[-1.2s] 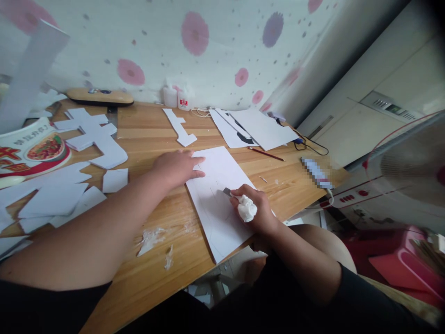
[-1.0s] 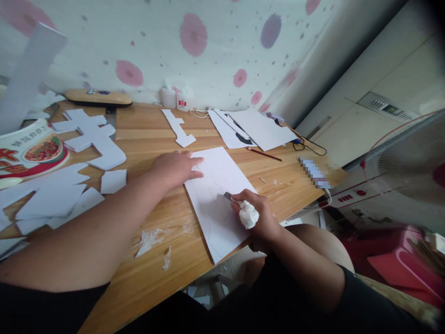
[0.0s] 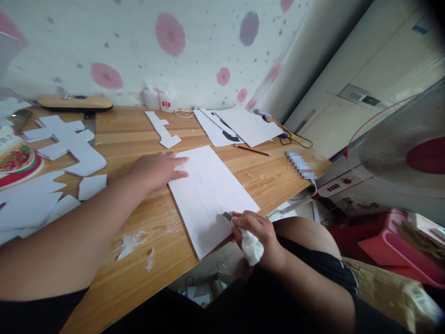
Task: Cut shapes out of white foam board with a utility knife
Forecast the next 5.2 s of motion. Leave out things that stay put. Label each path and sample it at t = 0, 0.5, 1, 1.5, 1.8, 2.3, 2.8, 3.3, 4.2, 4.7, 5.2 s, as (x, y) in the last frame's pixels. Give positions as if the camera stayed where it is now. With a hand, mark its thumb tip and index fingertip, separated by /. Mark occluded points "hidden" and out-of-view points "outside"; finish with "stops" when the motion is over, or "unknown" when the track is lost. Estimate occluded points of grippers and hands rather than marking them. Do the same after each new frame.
white foam board with traced outline: (209, 197) (209, 197) (209, 197) (209, 197) (209, 197) (209, 197) (206, 201) (206, 194) (216, 202) (196, 137) (202, 129)
utility knife with tissue-wrapped handle: (248, 241) (259, 259) (264, 271) (268, 293) (287, 250) (262, 169) (265, 163) (265, 163) (265, 163) (265, 163) (256, 161)
left hand: (187, 173)/(187, 159) (187, 172)/(185, 159) (187, 172)/(185, 159) (187, 172)/(185, 158) (186, 171)/(182, 157) (173, 182)/(171, 173) (176, 193)/(178, 185) (186, 185)/(191, 171) (197, 198)/(205, 180) (165, 92)/(164, 85) (180, 73)/(175, 81)
right hand: (234, 227)/(232, 228) (241, 241)/(239, 241) (245, 249)/(242, 247) (248, 263)/(242, 263) (263, 227)/(262, 222) (264, 167)/(256, 163) (224, 176)/(222, 168) (239, 160)/(235, 160) (246, 185)/(227, 176) (236, 149)/(229, 140) (252, 160)/(255, 157)

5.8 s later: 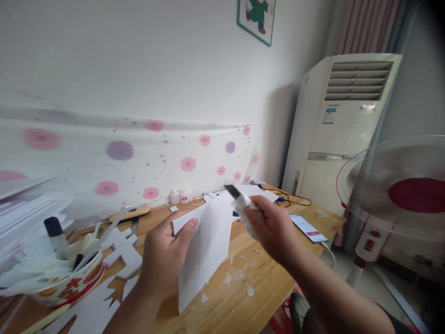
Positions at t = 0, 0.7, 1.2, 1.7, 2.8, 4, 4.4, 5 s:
utility knife with tissue-wrapped handle: (243, 205) (221, 210) (221, 211) (222, 215) (219, 224) (218, 246) (215, 260) (218, 283)
left hand: (195, 218)/(195, 213) (196, 219)/(196, 213) (197, 220)/(198, 213) (198, 221)/(199, 219) (197, 220)/(197, 222) unknown
right hand: (247, 208)/(245, 210) (229, 217)/(228, 223) (230, 220)/(232, 227) (230, 224)/(231, 230) (225, 233)/(224, 241) (225, 255)/(223, 263) (223, 268)/(222, 275) (225, 294)/(225, 296)

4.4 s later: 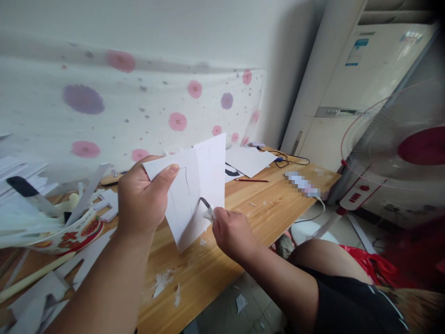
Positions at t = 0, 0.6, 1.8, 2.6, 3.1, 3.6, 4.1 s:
white foam board with traced outline: hidden (194, 190) (190, 190) (176, 170) (198, 181) (196, 190) (198, 190)
utility knife with tissue-wrapped handle: (209, 212) (214, 231) (213, 234) (241, 193) (247, 186) stops
right hand: (218, 219)/(217, 225) (221, 239)/(220, 240) (221, 241)/(221, 241) (242, 197)/(242, 202) (229, 189)/(220, 195) (221, 196)/(210, 204) (227, 192)/(219, 198)

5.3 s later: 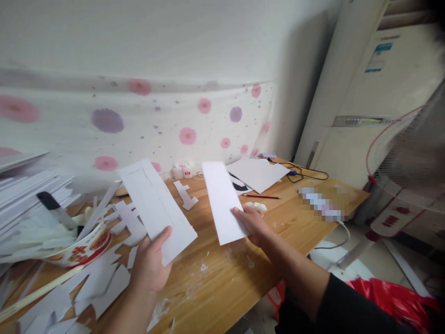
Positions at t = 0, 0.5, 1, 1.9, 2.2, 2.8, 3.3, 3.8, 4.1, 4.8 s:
white foam board with traced outline: (157, 210) (175, 214) (182, 215) (228, 255) (228, 256) (214, 247) (221, 256) (210, 246) (205, 242) (205, 242)
utility knife with tissue-wrapped handle: (255, 207) (255, 207) (244, 205) (230, 262) (227, 264) (236, 241) (257, 250) (245, 247) (232, 245) (230, 245)
plain-looking white foam board half: (224, 202) (256, 173) (252, 175) stops
left hand: (175, 228)/(167, 218) (188, 232)/(185, 224) (187, 230)/(187, 227) (214, 268)/(213, 240) (215, 266)/(215, 244) (211, 258)/(215, 259) (255, 321)/(258, 295) (242, 294)/(244, 280) (239, 296)/(234, 272) (234, 295)/(236, 274)
right hand: (232, 207)/(231, 211) (248, 182)/(249, 180) (248, 207)/(249, 206) (251, 268)/(233, 264) (249, 274)/(233, 271) (253, 243)/(244, 237) (272, 257)/(260, 251) (262, 258)/(248, 251) (252, 257)/(239, 249) (251, 259)/(239, 250)

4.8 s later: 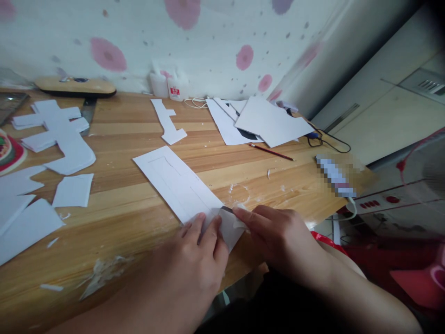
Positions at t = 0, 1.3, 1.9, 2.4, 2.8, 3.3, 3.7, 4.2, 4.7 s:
white foam board with traced outline: (186, 191) (186, 191) (186, 191) (186, 191) (187, 198) (220, 197) (219, 200) (219, 198) (209, 195)
utility knife with tissue-wrapped handle: (236, 217) (237, 219) (255, 240) (274, 251) (258, 217) (253, 221) (242, 219) (236, 218) (217, 221)
left hand: (216, 258)/(222, 235) (215, 254)/(221, 235) (209, 256)/(217, 240) (215, 261)/(220, 238) (220, 260)/(222, 225) (215, 253)/(224, 250) (170, 235)/(187, 251) (188, 237)/(207, 230) (165, 228)/(187, 225)
right hand: (251, 227)/(235, 212) (255, 233)/(230, 208) (275, 257)/(246, 225) (292, 260)/(263, 232) (257, 213)/(244, 190) (255, 218)/(237, 194) (253, 217)/(228, 212) (249, 219)/(223, 216) (230, 226)/(206, 216)

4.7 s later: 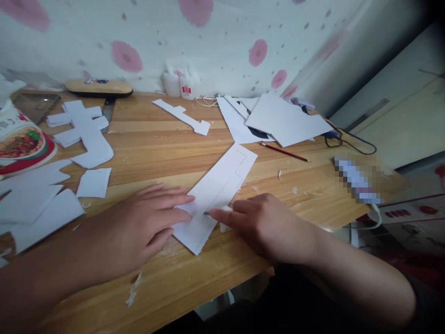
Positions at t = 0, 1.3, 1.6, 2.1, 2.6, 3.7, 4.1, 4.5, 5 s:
white foam board with traced outline: (216, 193) (215, 194) (218, 188) (221, 160) (171, 140) (185, 167) (197, 169) (186, 169) (186, 141)
utility knife with tissue-wrapped handle: (224, 220) (241, 223) (247, 226) (226, 218) (221, 232) hidden hidden hidden (234, 268)
left hand: (174, 223)/(194, 222) (187, 239)/(192, 214) (201, 238)/(198, 205) (190, 222)/(192, 189) (180, 204)/(181, 186) (170, 254)/(188, 233) (174, 260)/(192, 235) (161, 269)/(181, 244) (172, 233)/(189, 210)
right hand: (237, 226)/(213, 214) (252, 227)/(228, 218) (257, 225)/(233, 210) (229, 215)/(216, 207) (222, 228)/(208, 214) unknown

